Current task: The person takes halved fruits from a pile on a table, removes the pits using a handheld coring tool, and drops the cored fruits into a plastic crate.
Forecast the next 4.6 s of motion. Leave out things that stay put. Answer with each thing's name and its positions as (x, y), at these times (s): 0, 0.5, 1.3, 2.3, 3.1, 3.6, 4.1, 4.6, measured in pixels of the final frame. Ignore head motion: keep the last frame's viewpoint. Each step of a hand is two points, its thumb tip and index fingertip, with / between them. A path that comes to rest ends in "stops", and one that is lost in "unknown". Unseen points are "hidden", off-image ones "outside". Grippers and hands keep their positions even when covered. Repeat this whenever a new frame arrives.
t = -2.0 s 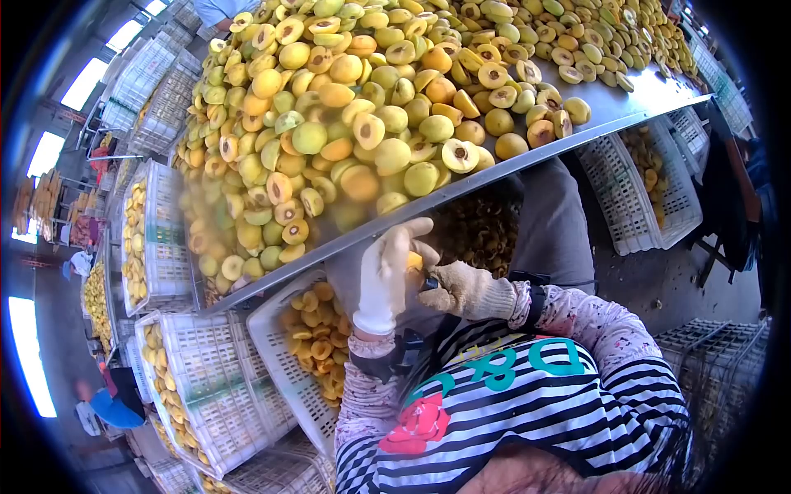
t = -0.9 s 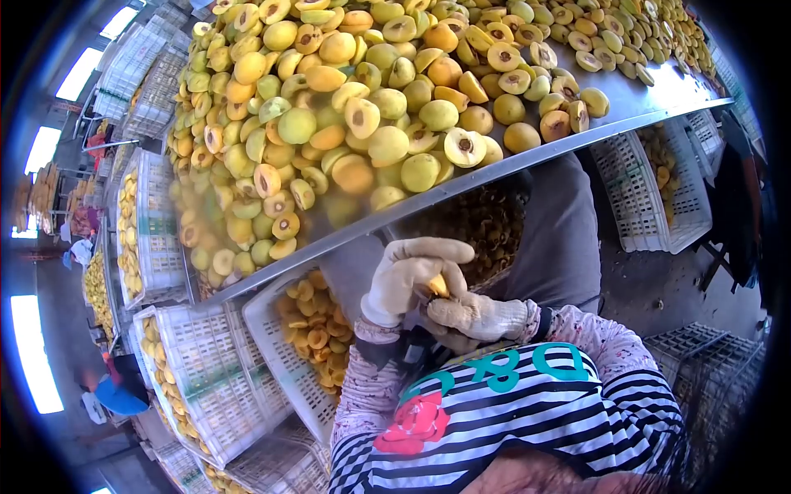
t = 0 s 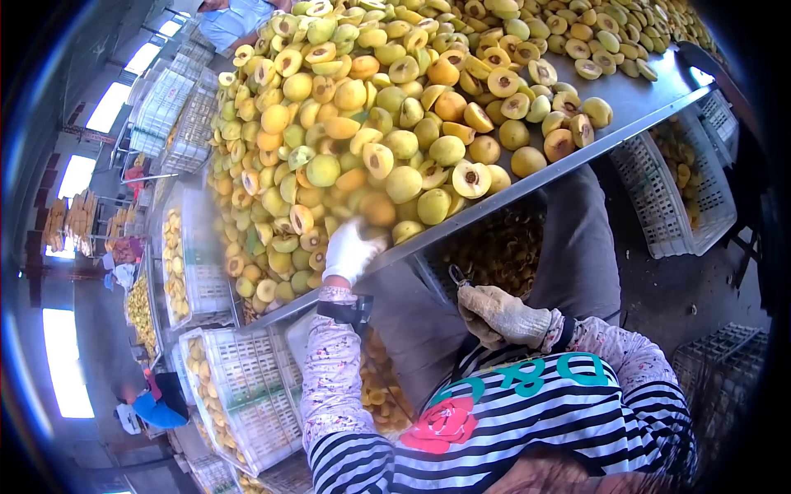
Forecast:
metal coring tool: (459, 277) (412, 313) (426, 306) (426, 304) (439, 313) (423, 335) (448, 291) (477, 241)
yellow-green peach half: (370, 230) (388, 303) (394, 301) (408, 293) (424, 300) (421, 318) (414, 293) hidden
left hand: (380, 237)/(363, 222) (349, 293)/(380, 277) (366, 305)/(393, 278) (371, 288)/(395, 268) (415, 284)/(436, 267) (398, 295)/(410, 262) (383, 262)/(396, 239) (423, 228)/(410, 216)
right hand: (461, 293)/(477, 320) (401, 331)/(411, 326) (413, 328)/(414, 321) (416, 323)/(425, 317) (428, 335)/(432, 325) (424, 344)/(446, 369) (469, 283)/(486, 325) (479, 252)/(486, 284)

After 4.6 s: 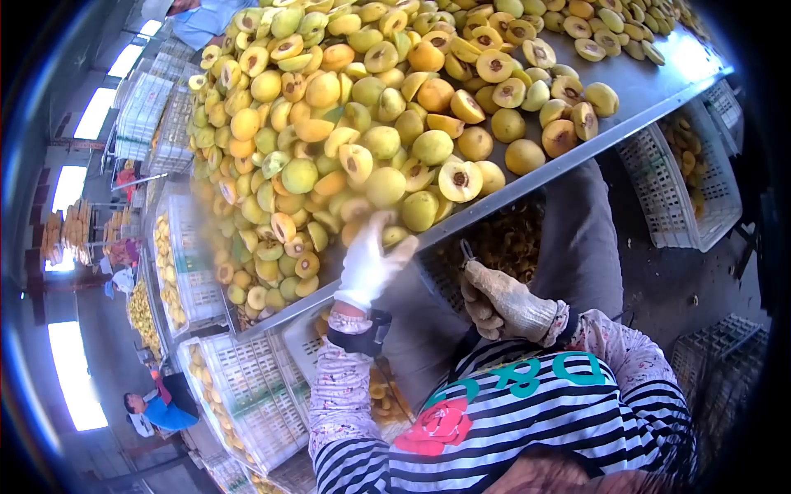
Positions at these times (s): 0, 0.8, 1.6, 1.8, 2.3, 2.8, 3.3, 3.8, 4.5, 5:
metal coring tool: (467, 252) (417, 330) (421, 333) (421, 332) (431, 326) (445, 277) (445, 314) (404, 339) (426, 330) (435, 320)
yellow peach half: (395, 236) (397, 322) (405, 317) (408, 317) (424, 310) (399, 297) hidden hidden hidden hidden
orange peach half: (355, 231) (355, 231) (355, 231) (355, 231) (355, 231) (355, 231) (356, 225) (378, 328) (406, 317) (422, 301)
left hand: (408, 236)/(394, 222) (362, 322)/(384, 311) (374, 306)/(385, 282) (385, 305)/(400, 282) (415, 294)/(438, 276) (366, 279)/(373, 255) (375, 241)/(349, 223) (337, 321)/(363, 312) (375, 295)/(398, 280) (400, 273)/(422, 265)
right hand: (470, 264)/(477, 299) (408, 351)/(421, 350) (409, 353)/(431, 357) (409, 350)/(421, 352) (418, 332)/(443, 344) (459, 283)/(469, 321) (448, 330)/(463, 359) (390, 363)/(407, 354) (414, 352)/(415, 327) (418, 339)/(423, 323)

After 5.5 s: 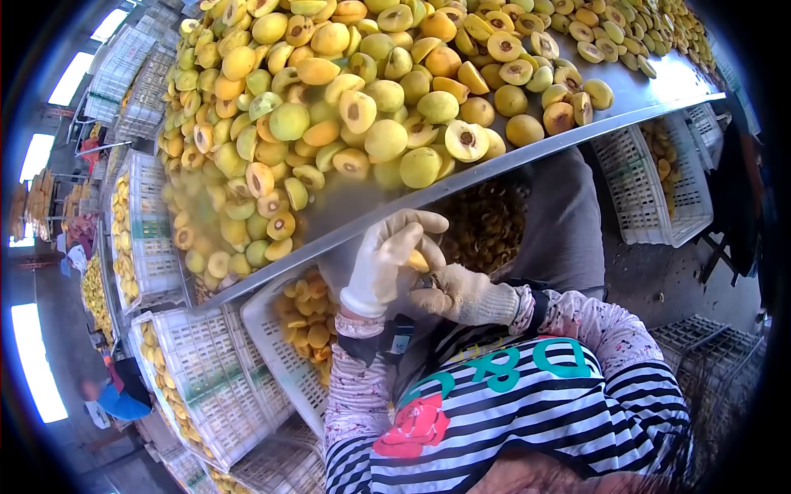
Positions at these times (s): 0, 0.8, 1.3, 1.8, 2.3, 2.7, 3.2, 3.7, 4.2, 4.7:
metal coring tool: (424, 282) (456, 251) (476, 237) (445, 273) (414, 278) (434, 237) (419, 283) (435, 275) (460, 237) (472, 231)
yellow-green peach half: (420, 168) (420, 168) (420, 168) (413, 247) (397, 260) (397, 269) (405, 267) (429, 253) (406, 253) hidden
left hand: (414, 225)/(439, 225) (398, 215)/(421, 201) (411, 223)/(399, 194) (381, 234)/(411, 217) (364, 236)/(398, 236) (387, 269)/(384, 245) (371, 248)/(395, 250) (425, 225)/(445, 221) (383, 224)/(401, 211) (413, 181)/(367, 150)
right hand: (410, 298)/(417, 293) (471, 243)/(481, 286) (478, 254)/(486, 291) (434, 295)/(437, 305) (402, 301)/(408, 304) (429, 262)/(430, 276) (404, 304)/(417, 302) (424, 295)/(433, 285) (480, 232)/(495, 277) (473, 246)/(474, 284)

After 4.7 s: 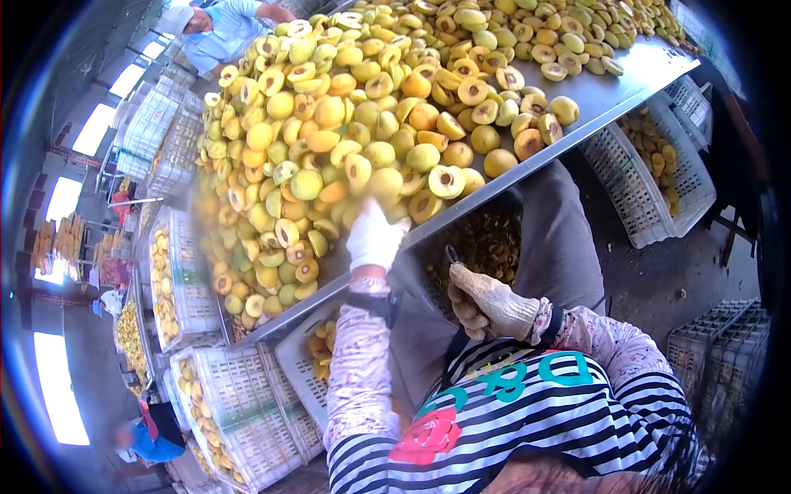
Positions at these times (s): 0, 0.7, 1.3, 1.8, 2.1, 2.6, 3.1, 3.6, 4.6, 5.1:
metal coring tool: (452, 256) (402, 309) (422, 288) (430, 301) (428, 303) (420, 298) (441, 273) (424, 279) (419, 307) (423, 287)
pale yellow peach half: (384, 185) (377, 297) (395, 269) (415, 282) (411, 284) (408, 278) (434, 253) hidden hidden hidden
small yellow peach half: (307, 270) (307, 270) (307, 270) (307, 270) (307, 270) (307, 270) (307, 270) (292, 302) (404, 294) (412, 279)
left hand: (408, 223)/(369, 202) (345, 289)/(366, 272) (372, 268)/(393, 247) (400, 270)/(420, 268) (386, 272)/(411, 267) (400, 269)/(420, 277) (413, 230)/(435, 235) (301, 303)/(296, 297) (385, 289)/(381, 277) (382, 253)/(395, 241)
right hand: (455, 268)/(461, 299) (392, 326)/(406, 331) (411, 309)/(420, 320) (417, 321)/(425, 324) (414, 313)/(433, 328) (418, 308)/(440, 327) (458, 264)/(470, 300) (430, 291)/(442, 321) (408, 320)/(431, 339) (409, 300)/(418, 305)

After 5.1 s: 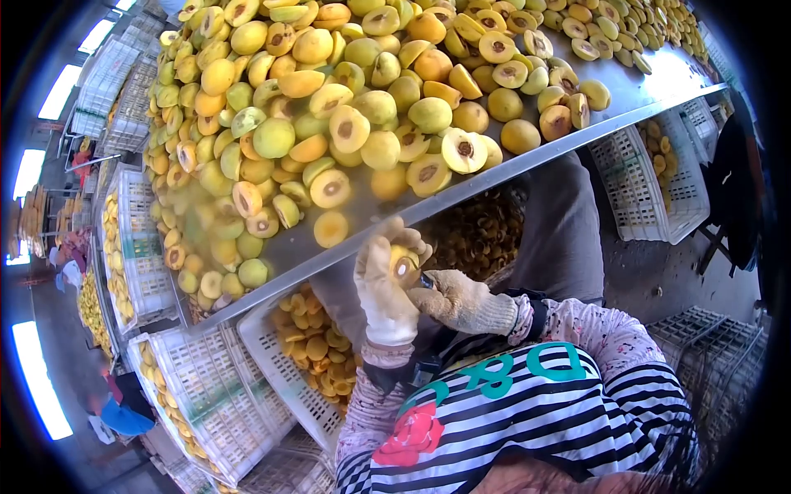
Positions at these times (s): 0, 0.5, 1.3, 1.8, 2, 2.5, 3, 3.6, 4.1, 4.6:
metal coring tool: (421, 279) (438, 278) (465, 286) (441, 271) (437, 283) (428, 291) (423, 304) (427, 312) (433, 302) (438, 308)
small yellow peach half: (403, 263) (425, 257) (417, 253) hidden hidden hidden hidden hidden hidden hidden
yellow peach half: (330, 228) (330, 228) (330, 228) (345, 220) (281, 268) hidden hidden (405, 311) (432, 292) (436, 288)
left hand: (377, 240)/(394, 224) (421, 231)/(437, 210) (400, 224)/(419, 208) (348, 224)/(333, 213) (280, 272)/(265, 253) (269, 271)/(244, 269) (261, 268)/(242, 257) (373, 286)/(397, 278) (404, 273)/(417, 239) (420, 267)/(460, 249)
right hand: (407, 298)/(412, 298) (426, 297)/(430, 294) (485, 272)/(500, 318) (447, 284)/(451, 323) (445, 297)/(453, 333) (435, 310)/(445, 340) (429, 325)/(443, 351) (416, 334)/(421, 335) (424, 323)/(444, 346) (454, 304)/(464, 342)

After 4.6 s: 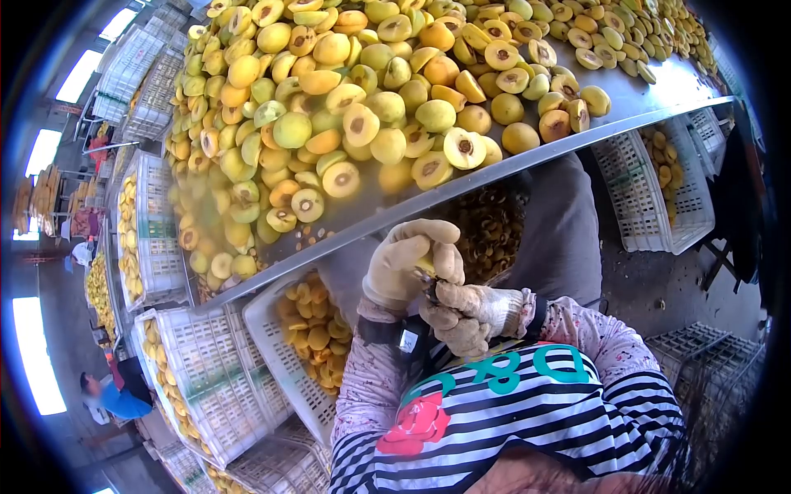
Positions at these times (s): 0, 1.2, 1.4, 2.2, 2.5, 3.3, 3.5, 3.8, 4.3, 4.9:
metal coring tool: (430, 287) (419, 278) (419, 317) (420, 263) (429, 245) (417, 277) (424, 269) (434, 260) (440, 273) (424, 281)
yellow peach half: (426, 262) (401, 263) (370, 319) hidden hidden hidden hidden hidden hidden hidden
yellow-green peach half: (282, 220) (282, 220) (282, 220) (308, 202) (399, 253) (400, 261) (404, 250) (419, 242) (425, 254) (406, 256)
left hand: (414, 244)/(451, 230) (384, 268)/(396, 264) (372, 305)/(375, 301) (337, 212)/(318, 203) (396, 257)/(405, 241) (364, 246)/(390, 234) (373, 229)/(400, 222) (394, 222)/(410, 202) (394, 238)/(431, 219) (381, 249)/(395, 215)
right hand: (444, 282)/(454, 323) (409, 299)/(411, 280) (413, 349)/(412, 338) (423, 286)/(427, 293) (417, 264)/(418, 238) (408, 295)/(410, 301) (412, 287)/(415, 300) (424, 280)/(423, 286) (431, 298)/(425, 295) (413, 302)/(411, 304)

